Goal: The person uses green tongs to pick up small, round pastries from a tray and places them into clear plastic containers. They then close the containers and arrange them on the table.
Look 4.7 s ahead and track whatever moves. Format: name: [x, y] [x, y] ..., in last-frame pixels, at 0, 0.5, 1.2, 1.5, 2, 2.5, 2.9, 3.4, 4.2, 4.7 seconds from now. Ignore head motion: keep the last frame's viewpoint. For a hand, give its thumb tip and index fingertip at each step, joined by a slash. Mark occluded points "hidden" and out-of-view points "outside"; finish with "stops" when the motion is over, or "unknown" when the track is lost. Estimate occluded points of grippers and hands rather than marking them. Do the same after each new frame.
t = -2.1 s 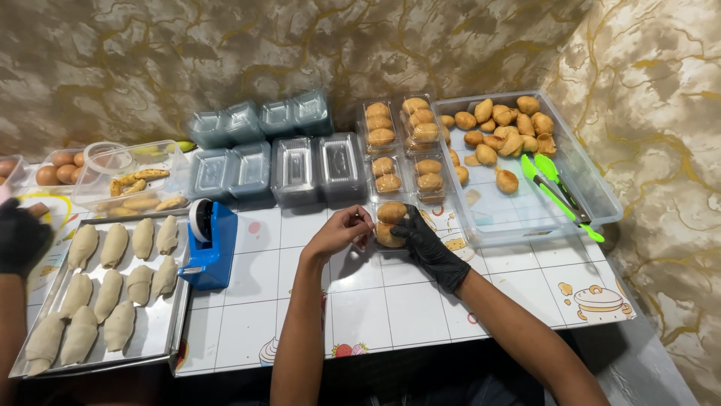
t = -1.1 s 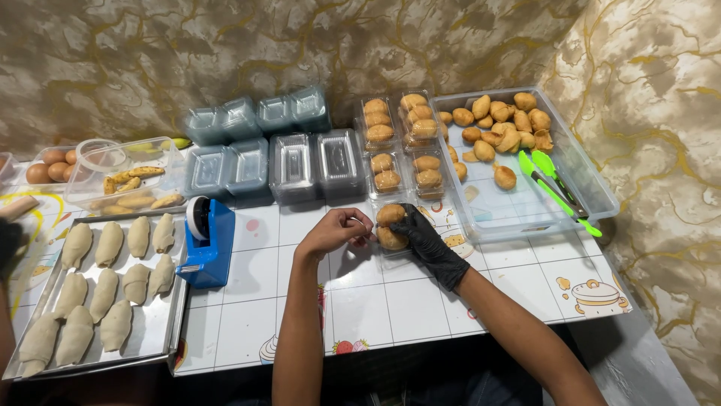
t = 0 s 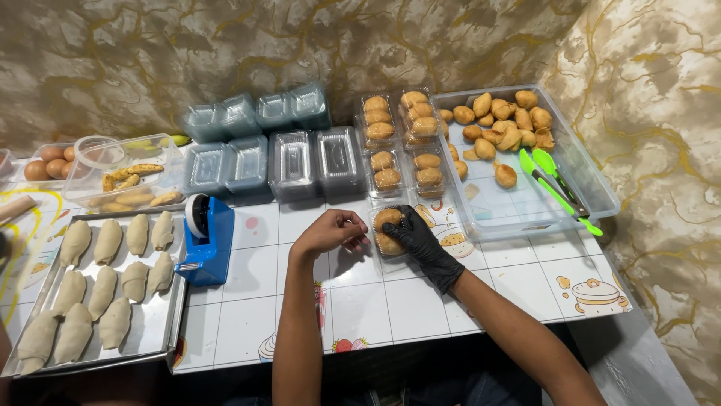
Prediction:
strip of clear tape: hidden hidden hidden [191, 257] [192, 275] [254, 280] [351, 214] [357, 219] [367, 224] [373, 228]
left hand: [365, 231]/[367, 234] [238, 221]/[242, 221] [189, 251]/[187, 250] [183, 253]/[184, 248] [190, 279]/[192, 278] [245, 271]/[249, 268] [360, 213]/[362, 214] [360, 218]/[365, 217] [371, 224]/[369, 233] [376, 228]/[368, 236]

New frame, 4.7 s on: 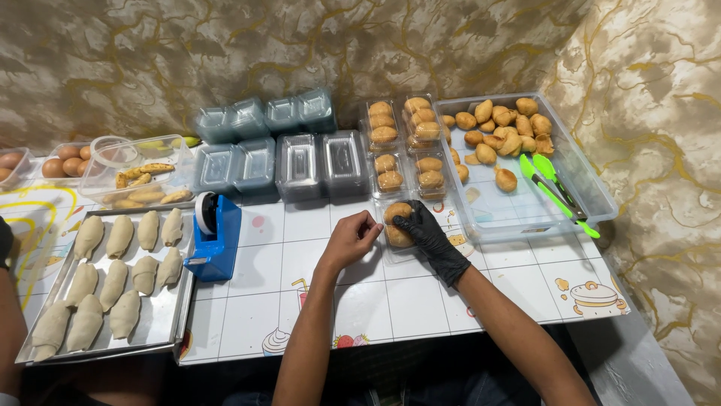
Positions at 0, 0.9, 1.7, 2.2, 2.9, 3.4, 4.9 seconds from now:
left hand: [380, 226]/[373, 234] [380, 226]/[379, 230] [381, 229]/[383, 232] [385, 231]/[382, 229] [378, 219]/[376, 220] [384, 227]/[384, 228] [384, 218]/[384, 233]

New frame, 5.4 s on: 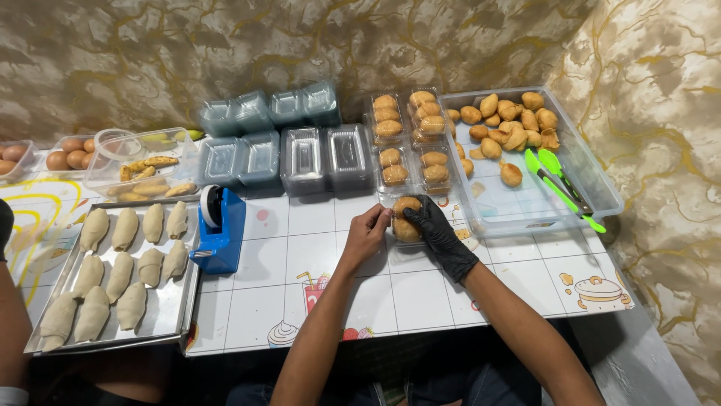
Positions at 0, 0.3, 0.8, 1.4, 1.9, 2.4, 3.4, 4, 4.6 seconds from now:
clear plastic container with two pastries: [408, 220] [409, 219] [410, 219] [408, 223] [409, 223] [410, 222] [377, 230] [402, 182] [397, 165]
left hand: [389, 209]/[388, 227] [386, 211]/[387, 228] [391, 212]/[386, 231] [385, 214]/[386, 234] [382, 215]/[387, 231] [374, 211]/[380, 232] [359, 218]/[356, 231] [368, 206]/[378, 214] [362, 202]/[368, 206]
right hand: [399, 207]/[402, 196] [399, 205]/[401, 194] [402, 206]/[404, 194] [398, 209]/[401, 197] [399, 211]/[401, 200] [399, 209]/[401, 199] [401, 214]/[404, 211] [414, 184]/[420, 177] [401, 191]/[420, 171]

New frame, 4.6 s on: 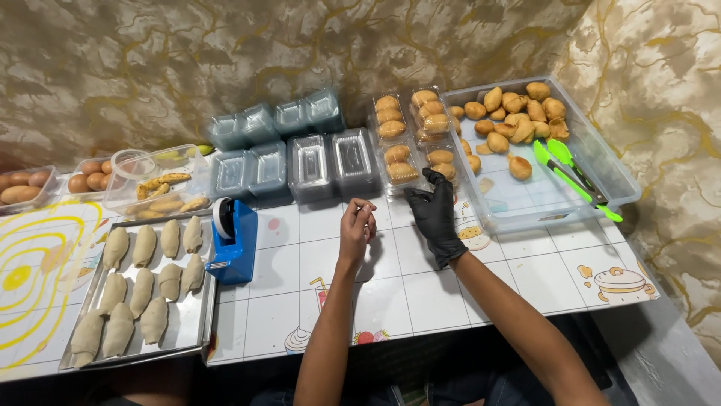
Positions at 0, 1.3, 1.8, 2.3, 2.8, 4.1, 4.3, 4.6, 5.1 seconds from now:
clear plastic clamshell container: hidden hidden [250, 165] [250, 168] [248, 161] [396, 189] [388, 194] [379, 196] [385, 200]
left hand: [367, 205]/[373, 209] [344, 205]/[346, 203] [271, 188]/[270, 168] [270, 185]/[271, 164] [256, 172]/[260, 170] [369, 208]/[366, 202] [359, 204]/[367, 208] [332, 202]/[347, 215] [344, 203]/[357, 212]
right hand: [406, 192]/[424, 170] [383, 216]/[388, 197] [372, 240]/[385, 237] [373, 240]/[384, 237] [375, 238]/[385, 236] [404, 197]/[402, 189] [394, 205]/[395, 194] [438, 194]/[417, 175] [416, 190]/[436, 169]

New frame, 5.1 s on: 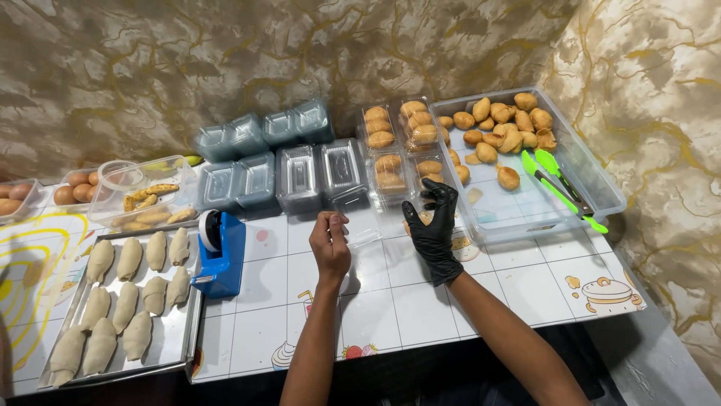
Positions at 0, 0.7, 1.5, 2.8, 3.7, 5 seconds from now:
green tongs: [561, 188] [561, 188] [561, 188] [557, 182] [566, 123] [523, 129]
left hand: [331, 216]/[344, 224] [340, 214]/[349, 225] [346, 217]/[360, 211] [326, 212]/[356, 207] [325, 213]/[352, 207] [322, 213]/[349, 206]
right hand: [404, 202]/[423, 181] [392, 215]/[379, 222] [387, 216]/[379, 214] [560, 195]/[561, 185] [551, 133]/[556, 127] [515, 124]/[516, 131]

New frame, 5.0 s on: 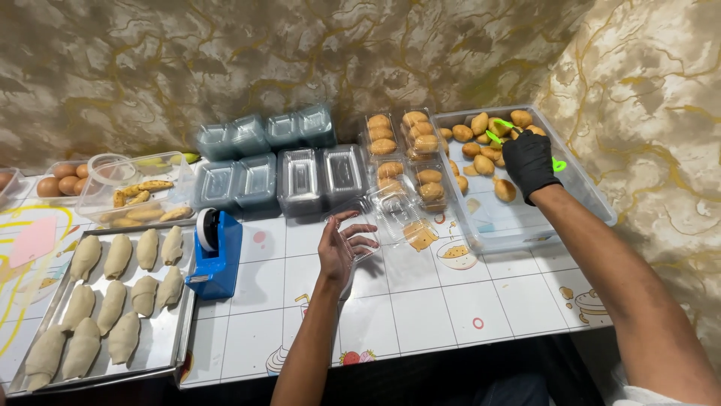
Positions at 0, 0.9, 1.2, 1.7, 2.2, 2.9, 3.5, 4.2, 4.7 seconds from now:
clear plastic clamshell container: [381, 224] [382, 226] [382, 225] [381, 225] [381, 226] [387, 234] [403, 249] stops
green tongs: [523, 145] [553, 135] [540, 140] [537, 142] [538, 145] [537, 177] [467, 249] [499, 198] [547, 184]
small round golden pastry: hidden hidden hidden hidden hidden [465, 142] [381, 259] stops
left hand: [329, 217]/[355, 212] [330, 218]/[356, 214] [331, 218]/[357, 214] [329, 219]/[354, 214] [328, 218]/[354, 214] [343, 222]/[367, 220] [356, 223]/[386, 225] [357, 222]/[394, 228] [363, 223]/[371, 226]
right hand: [516, 140]/[516, 147] [543, 135]/[548, 124] [529, 141]/[536, 124] [528, 144]/[534, 126] [535, 144]/[540, 133] [547, 183]/[531, 178] [489, 255]/[468, 246] [508, 219]/[498, 206] [556, 204]/[561, 196]

